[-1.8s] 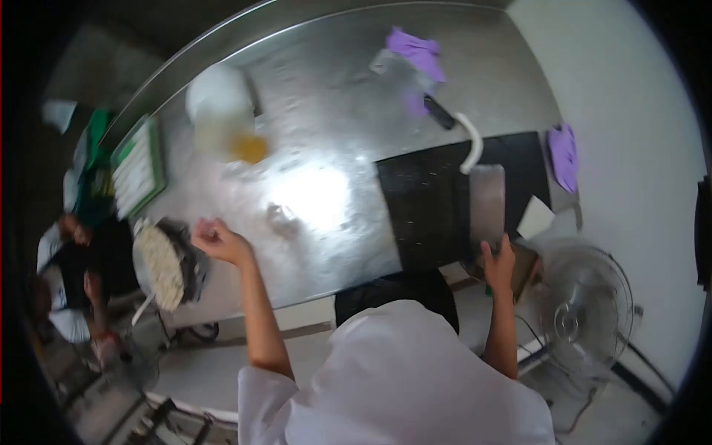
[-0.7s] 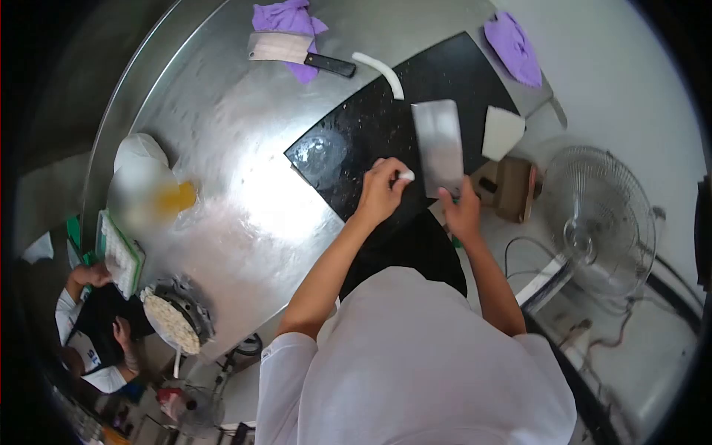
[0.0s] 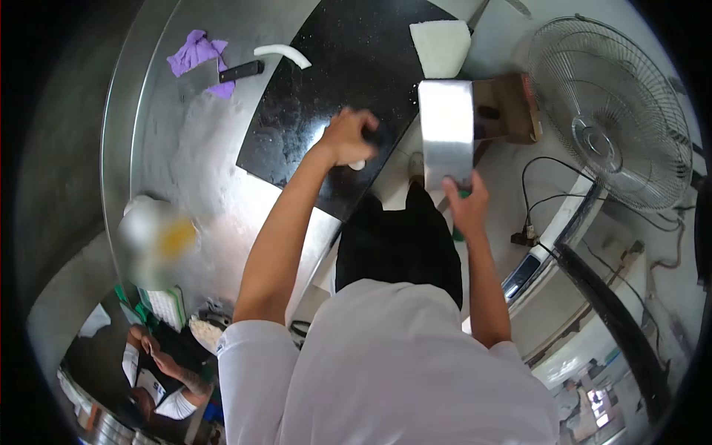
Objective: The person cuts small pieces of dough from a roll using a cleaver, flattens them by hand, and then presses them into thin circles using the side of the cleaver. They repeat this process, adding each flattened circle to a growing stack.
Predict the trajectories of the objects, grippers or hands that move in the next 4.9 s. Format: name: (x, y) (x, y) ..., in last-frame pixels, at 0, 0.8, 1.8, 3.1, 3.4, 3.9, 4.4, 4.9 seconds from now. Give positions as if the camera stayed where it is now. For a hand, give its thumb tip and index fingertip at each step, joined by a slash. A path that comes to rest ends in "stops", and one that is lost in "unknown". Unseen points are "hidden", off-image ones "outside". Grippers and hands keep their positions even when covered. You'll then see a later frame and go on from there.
green-handled cleaver: (447, 136) (474, 34) (381, 167) (363, 157) (374, 118) (370, 125) (372, 125) (375, 137)
left hand: (373, 151)/(365, 121) (405, 151)/(391, 104) (351, 115)/(305, 92) (390, 162)/(397, 110) (399, 118)/(413, 68) (401, 129)/(398, 75) (403, 121)/(394, 68) (404, 132)/(389, 77)
right hand: (447, 174)/(457, 168) (462, 54)/(466, 70) (394, 190)/(410, 183) (371, 194)/(391, 163) (376, 155)/(402, 130) (386, 160)/(404, 127) (398, 159)/(407, 123) (404, 172)/(409, 133)

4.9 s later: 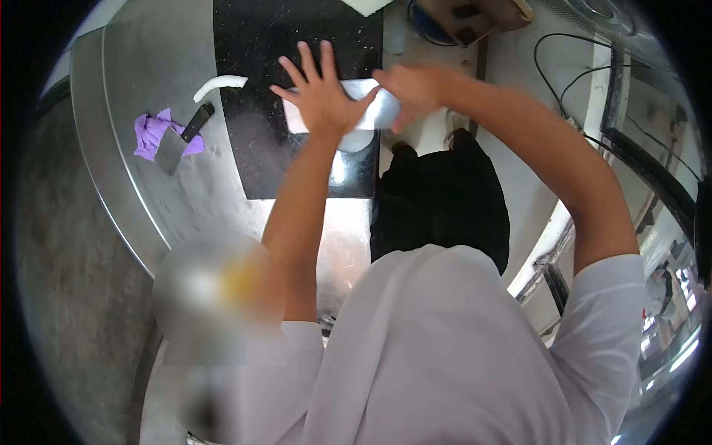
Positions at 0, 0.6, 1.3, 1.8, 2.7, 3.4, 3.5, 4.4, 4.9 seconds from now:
green-handled cleaver: (352, 106) (357, 95) (354, 114) (349, 90) (421, 95) (365, 151) (362, 132) (263, 69) (281, 85)
long white dough roll: (218, 81) (218, 81) (218, 81) (218, 81) (218, 81) (218, 81) (218, 81) (242, 77) (239, 73)
small white dough piece: (355, 138) (355, 138) (355, 138) (355, 138) (346, 129) (260, 178) (263, 174) (257, 182) (257, 182)
left hand: (379, 83)/(325, 40) (388, 75)/(326, 33) (376, 103)/(349, 44) (379, 79)/(364, 19) (335, 107)/(346, 99) (252, 188)/(247, 186) (244, 197)/(232, 198) (271, 112)/(255, 106) (253, 120)/(243, 116)
right hand: (402, 125)/(384, 81) (409, 108)/(390, 70) (395, 141)/(389, 98) (382, 127)/(387, 83) (443, 135)/(451, 114) (398, 177)/(397, 157) (395, 157)/(395, 138) (302, 41)/(293, 30) (324, 82)/(319, 62)

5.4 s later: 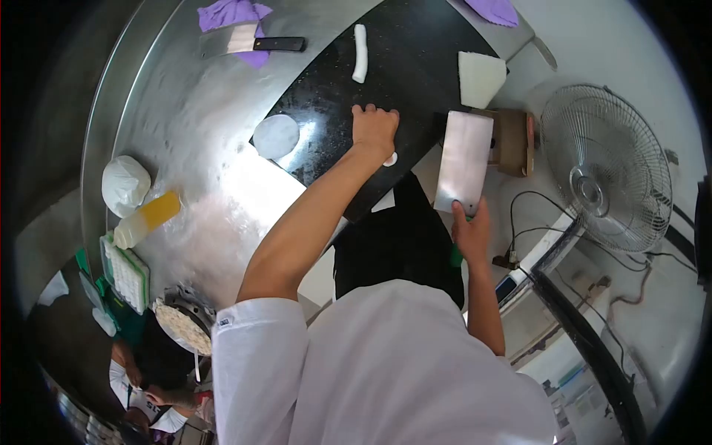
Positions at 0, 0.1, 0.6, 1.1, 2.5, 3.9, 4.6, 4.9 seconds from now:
green-handled cleaver: (464, 165) (464, 167) (513, 89) (482, 90) (394, 152) (411, 150) (423, 124) (431, 123)
small white dough piece: (389, 158) (391, 162) hidden hidden hidden (431, 159) stops
left hand: (385, 155)/(387, 126) (386, 156)/(390, 122) (430, 151)/(422, 108) (436, 152)/(430, 122) (418, 172)/(442, 127) (435, 158)/(450, 111) (443, 126)/(453, 78) (460, 125)/(460, 72)
right hand: (455, 200)/(462, 200) (457, 202)/(465, 202) (504, 111)/(497, 116) (481, 108)/(483, 122) (396, 186)/(422, 161) (421, 190)/(435, 163) (440, 162)/(451, 126) (445, 153)/(458, 121)

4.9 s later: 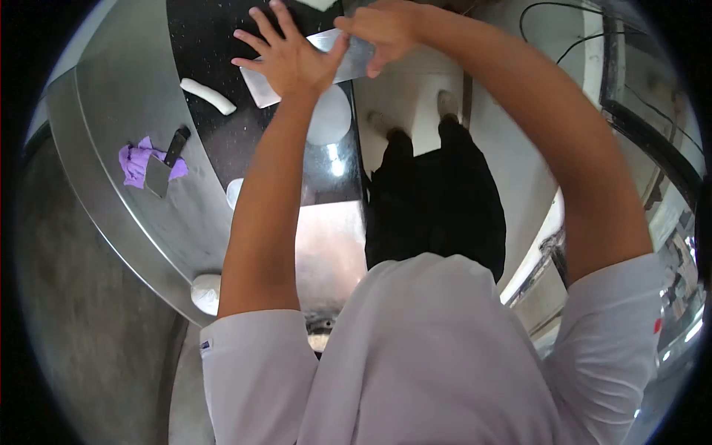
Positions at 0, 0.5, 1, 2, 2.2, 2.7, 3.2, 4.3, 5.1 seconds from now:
green-handled cleaver: (318, 63) (311, 61) (331, 30) (428, 116) (415, 129) (425, 125) (421, 127) (350, 67) (369, 141)
small white dough piece: (327, 116) (327, 116) (327, 116) (315, 143) (318, 136) (324, 143) (323, 144) (319, 139) (242, 172)
left hand: (346, 30)/(270, 1) (350, 53)/outside (322, 60)/(313, 12) (311, 116)/(314, 104) (313, 109)/(313, 103) (304, 126)/(310, 123) (305, 138)/(313, 130) (307, 122)/(309, 113) (235, 176)/(228, 166)
right hand: (371, 66)/(346, 24) (349, 103)/(353, 50) (326, 32)/(335, 7) (441, 160)/(451, 138) (432, 170)/(440, 147) (440, 169)/(449, 148) (438, 172)/(446, 147) (381, 102)/(388, 81) (401, 178)/(409, 156)

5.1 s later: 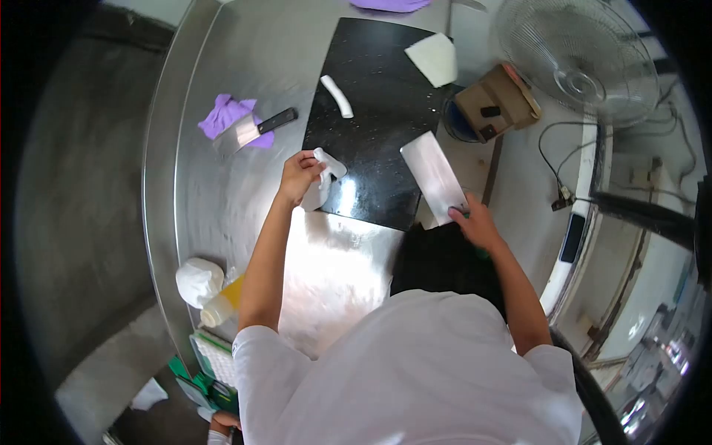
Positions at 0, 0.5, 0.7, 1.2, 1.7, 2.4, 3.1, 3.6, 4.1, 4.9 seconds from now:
green-handled cleaver: (435, 178) (418, 126) (428, 113) (439, 91) (450, 110) (411, 158) (392, 171) (374, 170) (447, 130) (503, 113)
small white dough piece: (315, 195) (315, 195) (315, 195) (315, 195) (309, 189) (294, 261) (285, 323) (218, 381) hidden hidden
small white dough piece: (329, 164) (374, 177) (376, 172) (381, 163) (386, 154) stops
left hand: (324, 162)/(320, 153) (336, 171)/(360, 169) (369, 146)/(380, 157) (388, 111)/(336, 119) (301, 196)/(287, 203) (310, 256)/(304, 253) (290, 326)/(275, 320) (223, 389)/(218, 391) (288, 285)/(271, 287) (392, 149)/(385, 120)
right hand: (450, 209)/(457, 199) (435, 152)/(436, 146) (452, 136)/(452, 131) (465, 109)/(466, 108) (473, 132)/(473, 126) (433, 182)/(433, 170) (410, 195)/(418, 187) (394, 192)/(400, 183) (451, 174)/(457, 165) (511, 146)/(512, 148)

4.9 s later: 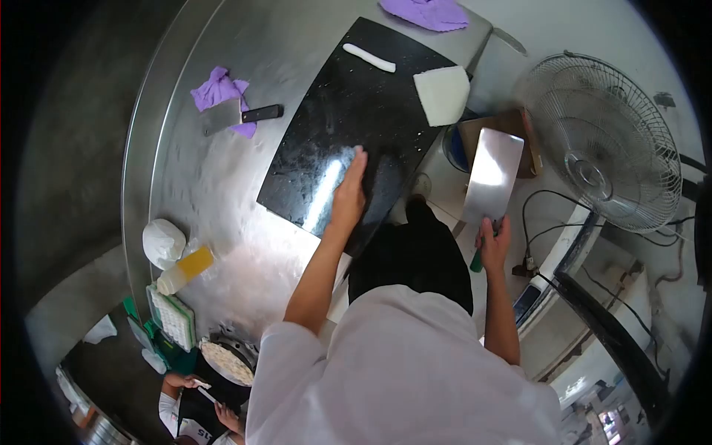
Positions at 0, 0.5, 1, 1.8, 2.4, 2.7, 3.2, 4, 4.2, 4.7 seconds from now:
green-handled cleaver: (493, 178) (494, 205) (471, 250) (493, 122) (449, 104) (478, 146) (420, 216) (377, 185) (374, 201) (379, 180)
left hand: (364, 180)/(364, 150) (395, 158)/(369, 125) (374, 207)/(387, 175) (422, 200)/(414, 148) (422, 199)/(407, 161) (420, 179)/(412, 150) (388, 142)/(373, 112) (403, 185)/(399, 135) (399, 205)/(393, 156) (405, 188)/(415, 140)
right hand: (485, 215)/(487, 216) (477, 239)/(480, 238) (454, 276)/(457, 276) (480, 149)/(476, 144) (450, 124)/(461, 125) (464, 171)/(469, 186) (413, 255)/(428, 247) (388, 213)/(402, 195) (387, 229)/(403, 214) (387, 215)/(404, 197)

